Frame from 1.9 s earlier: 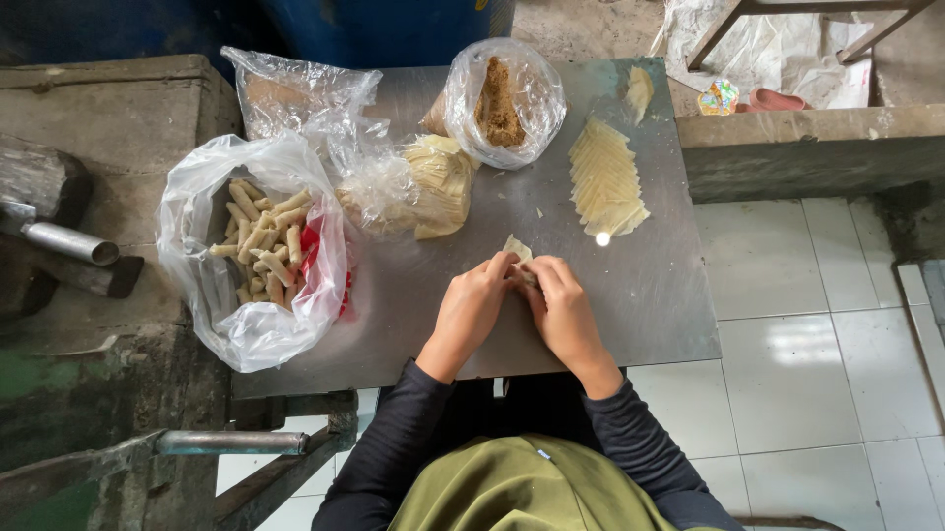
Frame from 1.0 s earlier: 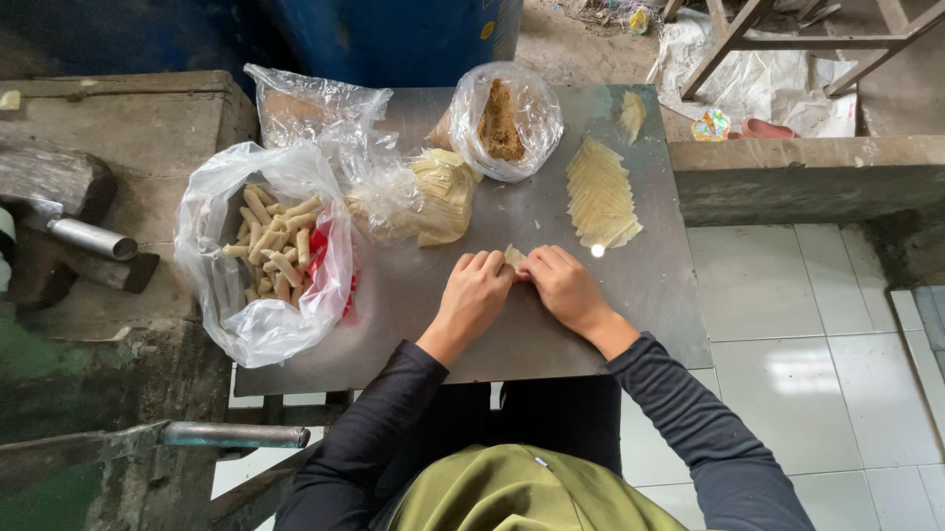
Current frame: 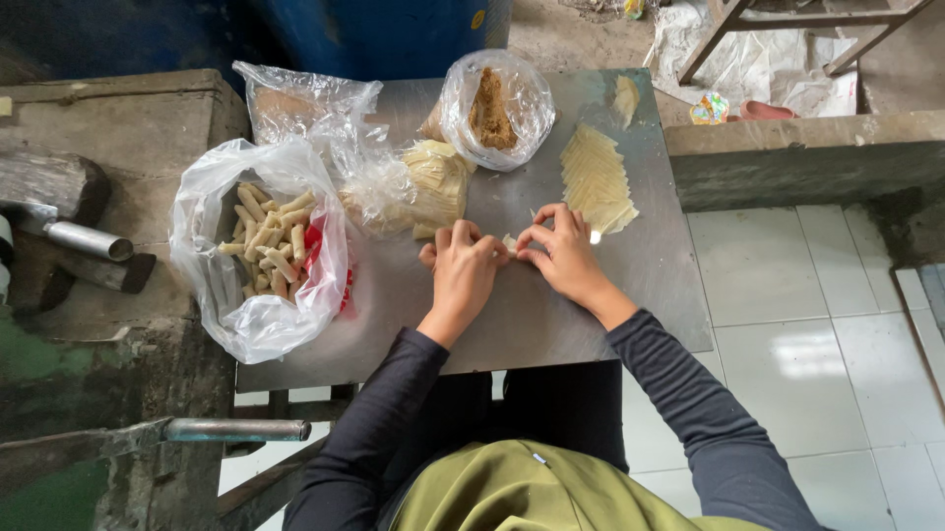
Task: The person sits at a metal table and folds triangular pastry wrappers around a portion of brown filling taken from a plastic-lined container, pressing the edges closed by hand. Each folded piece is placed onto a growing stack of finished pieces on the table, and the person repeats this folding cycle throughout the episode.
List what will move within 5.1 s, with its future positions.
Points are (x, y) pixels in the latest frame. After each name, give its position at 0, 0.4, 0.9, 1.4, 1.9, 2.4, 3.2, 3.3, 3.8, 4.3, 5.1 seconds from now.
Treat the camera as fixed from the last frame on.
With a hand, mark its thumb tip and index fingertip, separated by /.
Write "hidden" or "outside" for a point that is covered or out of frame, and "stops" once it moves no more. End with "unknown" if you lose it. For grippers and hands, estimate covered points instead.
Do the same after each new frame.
triangular pastry wrapper: (509, 248) (506, 225) hidden hidden hidden hidden hidden hidden hidden hidden hidden
triangular pastry wrapper: hidden hidden hidden hidden (624, 168) (520, 259) (504, 268) stops
pale torn pastry sheet: hidden hidden hidden hidden hidden hidden (456, 154) (460, 159) (453, 167) (395, 162) (395, 162)
left hand: (500, 257)/(499, 255) (499, 204)/(487, 192) (418, 200)/(393, 198) (458, 193)/(462, 188) (574, 232)/(578, 219) (494, 258)/(488, 245) (464, 252)/(463, 234) (456, 219)/(461, 191) (456, 182)/(460, 174) (494, 244)/(493, 237) (495, 275)/(484, 281)
right hand: (519, 252)/(523, 246) (512, 205)/(521, 191) (623, 210)/(634, 208) (598, 240)/(599, 230) (638, 149)/(638, 145) (530, 210)/(529, 206) (485, 171)/(482, 165) (489, 180)/(491, 177) (531, 194)/(527, 191) (520, 262)/(522, 255) (511, 266)/(512, 261)

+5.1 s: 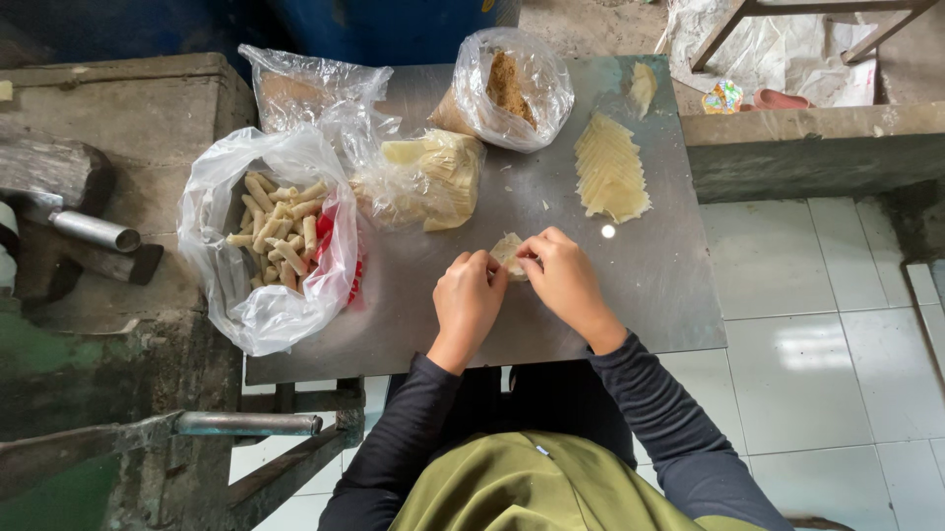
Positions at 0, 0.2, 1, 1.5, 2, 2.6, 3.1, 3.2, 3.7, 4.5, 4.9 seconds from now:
small clear plastic spoon: hidden hidden (501, 112) (496, 117) (522, 85) (548, 169) (536, 260) (534, 265) (559, 256) (513, 112) (513, 112)
left hand: (503, 267)/(492, 273) (497, 264)/(487, 270) (496, 260)/(476, 263) (486, 268)/(472, 266) (495, 272)/(489, 271) (498, 261)/(481, 246) (490, 258)/(478, 236) (489, 255)/(475, 233) (489, 253)/(484, 232) (510, 259)/(503, 243) (508, 259)/(503, 246)
right hand: (520, 257)/(520, 253) (539, 207)/(541, 204) (512, 121)/(506, 105) (491, 93)/(501, 92) (548, 65)/(538, 77) (616, 154)/(598, 157) (566, 263)/(555, 258) (556, 275)/(547, 268) (597, 262)/(588, 254) (550, 256)/(560, 247) (527, 267)/(531, 258)

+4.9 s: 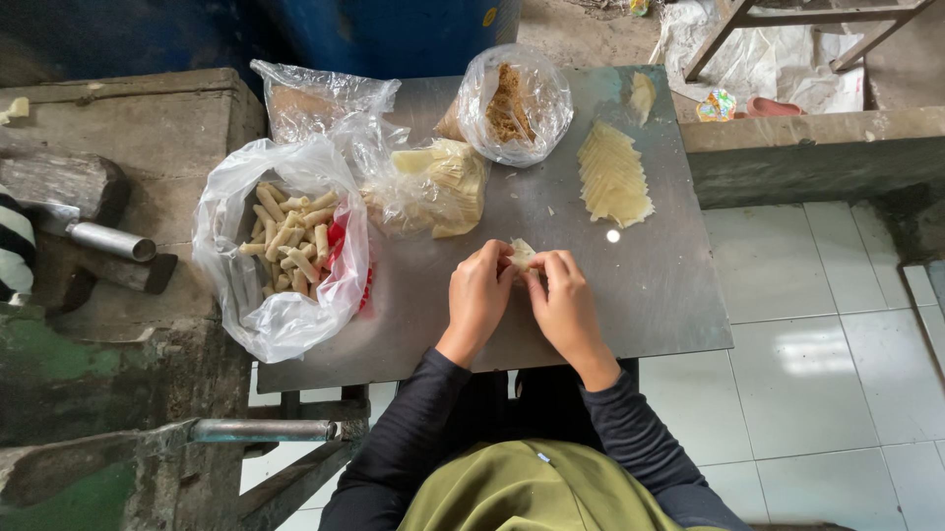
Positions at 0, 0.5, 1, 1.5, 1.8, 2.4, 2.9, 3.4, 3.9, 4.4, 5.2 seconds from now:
triangular pastry wrapper: (521, 255) (518, 252) (516, 259) (516, 247) (516, 249) (516, 241) (523, 227) (267, 168) hidden hidden hidden
triangular pastry wrapper: hidden hidden hidden hidden hidden hidden hidden hidden (605, 209) (614, 190) (543, 246)
left hand: (512, 266)/(507, 253) (505, 272)/(510, 269) (511, 254)/(506, 246) (510, 252)/(501, 250) (513, 259)/(509, 252) (509, 244)/(506, 243) (524, 223)/(515, 218) (263, 163)/(258, 188) (560, 227)/(571, 206) (598, 196)/(597, 186) (516, 248)/(509, 228)
right hand: (531, 274)/(535, 264) (526, 282)/(523, 268) (526, 251)/(527, 244) (526, 252)/(530, 246) (525, 255)/(530, 248) (525, 247)/(529, 243) (557, 185)/(570, 183) (650, 197)/(651, 198) (608, 198)/(609, 194) (621, 178)/(620, 174) (581, 206)/(563, 182)

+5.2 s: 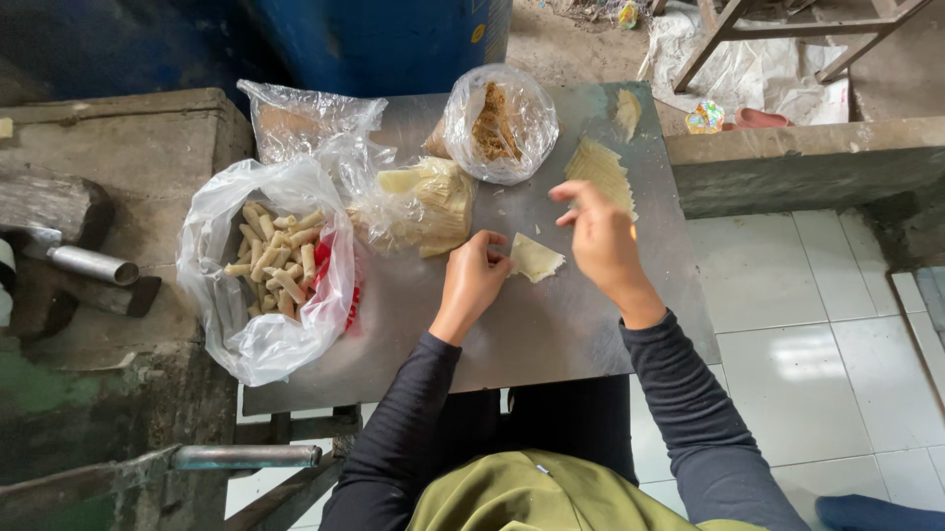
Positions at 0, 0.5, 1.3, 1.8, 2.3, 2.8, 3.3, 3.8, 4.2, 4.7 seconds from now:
small clear plastic spoon: (503, 139) (506, 147) (513, 121) (543, 173) (540, 263) (548, 270) (551, 225) (500, 143) stops
left hand: (507, 260)/(500, 241) (516, 266)/(502, 238) (511, 262)/(505, 242) (512, 270)/(499, 242) (487, 257)/(492, 240) (495, 262)/(497, 241) (503, 262)/(500, 243) (516, 260)/(506, 243) (517, 260)/(509, 255) (519, 284)/(512, 266)
right hand: (570, 219)/(552, 196) (511, 171)/(523, 152) (531, 109)/(524, 111) (599, 175)/(587, 172) (569, 277)/(560, 270) (578, 295)/(568, 285) (585, 241)/(575, 233) (555, 237)/(567, 223) (551, 269)/(558, 263) (533, 272)/(533, 251)

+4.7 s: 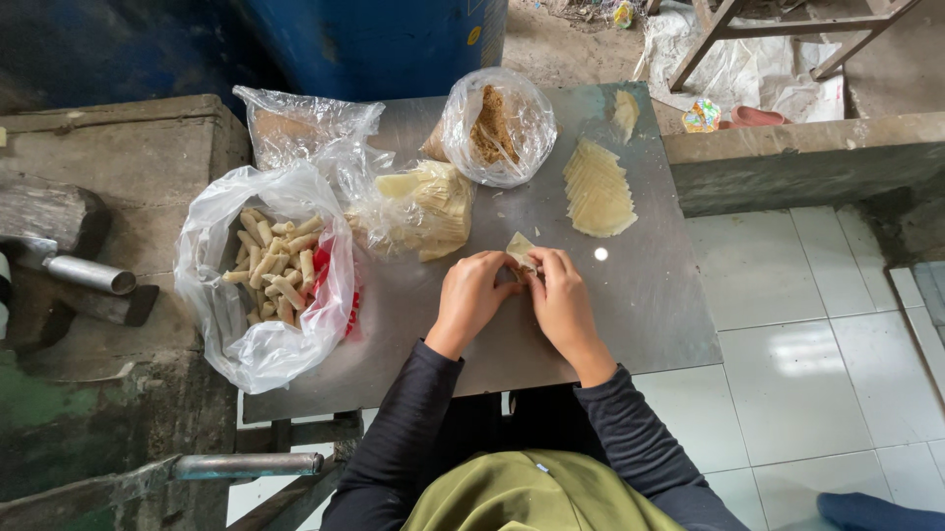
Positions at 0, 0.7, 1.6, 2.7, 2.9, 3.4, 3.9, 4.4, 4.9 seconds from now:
triangular pastry wrapper: (521, 252) (518, 246) (514, 238) (515, 232) (512, 249) (515, 238) (245, 194) hidden hidden
triangular pastry wrapper: hidden hidden hidden hidden hidden hidden hidden (597, 201) (544, 218)
left hand: (519, 286)/(511, 268) (508, 267)/(508, 263) (512, 249)/(502, 245) (511, 233)/(503, 232) (507, 246)/(497, 244) (518, 230)/(508, 224) (249, 194)/(216, 219) (559, 232)/(569, 216) (508, 224)/(512, 228)
right hand: (532, 273)/(532, 253) (526, 267)/(519, 258) (520, 242)/(524, 238) (517, 234)/(521, 229) (519, 241)/(524, 237) (550, 184)/(562, 182) (599, 202)/(605, 198) (604, 188)/(605, 186) (552, 222)/(547, 219)

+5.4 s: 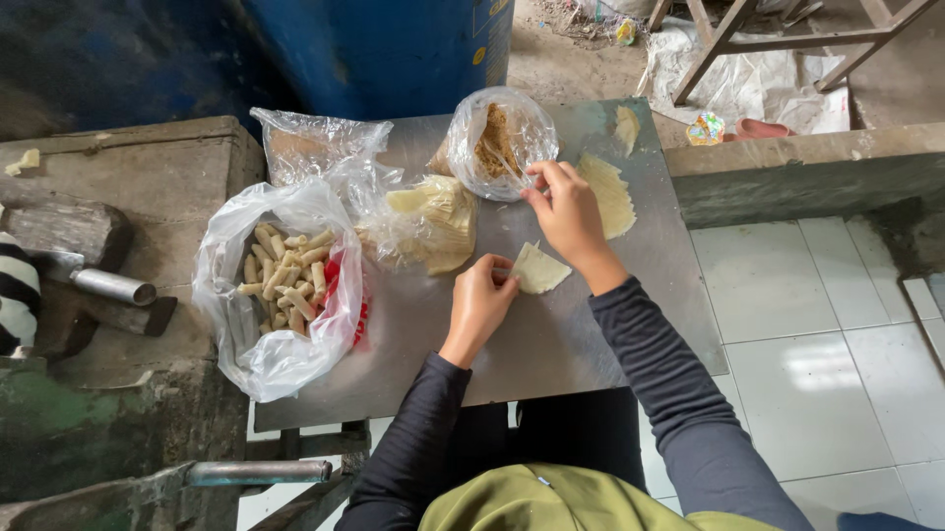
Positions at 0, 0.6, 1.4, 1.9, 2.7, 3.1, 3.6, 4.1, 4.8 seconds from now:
small clear plastic spoon: (506, 165) (508, 153) (511, 142) (523, 142) (542, 277) (554, 281) (531, 127) hidden hidden
right hand: (524, 191)/(529, 171) (522, 175)/(518, 158) (516, 121)/(514, 122) (557, 125)/(546, 129) (576, 278)/(566, 272) (594, 297)/(583, 288) (558, 136)/(548, 123) (559, 279)/(568, 270) (557, 271)/(564, 266)

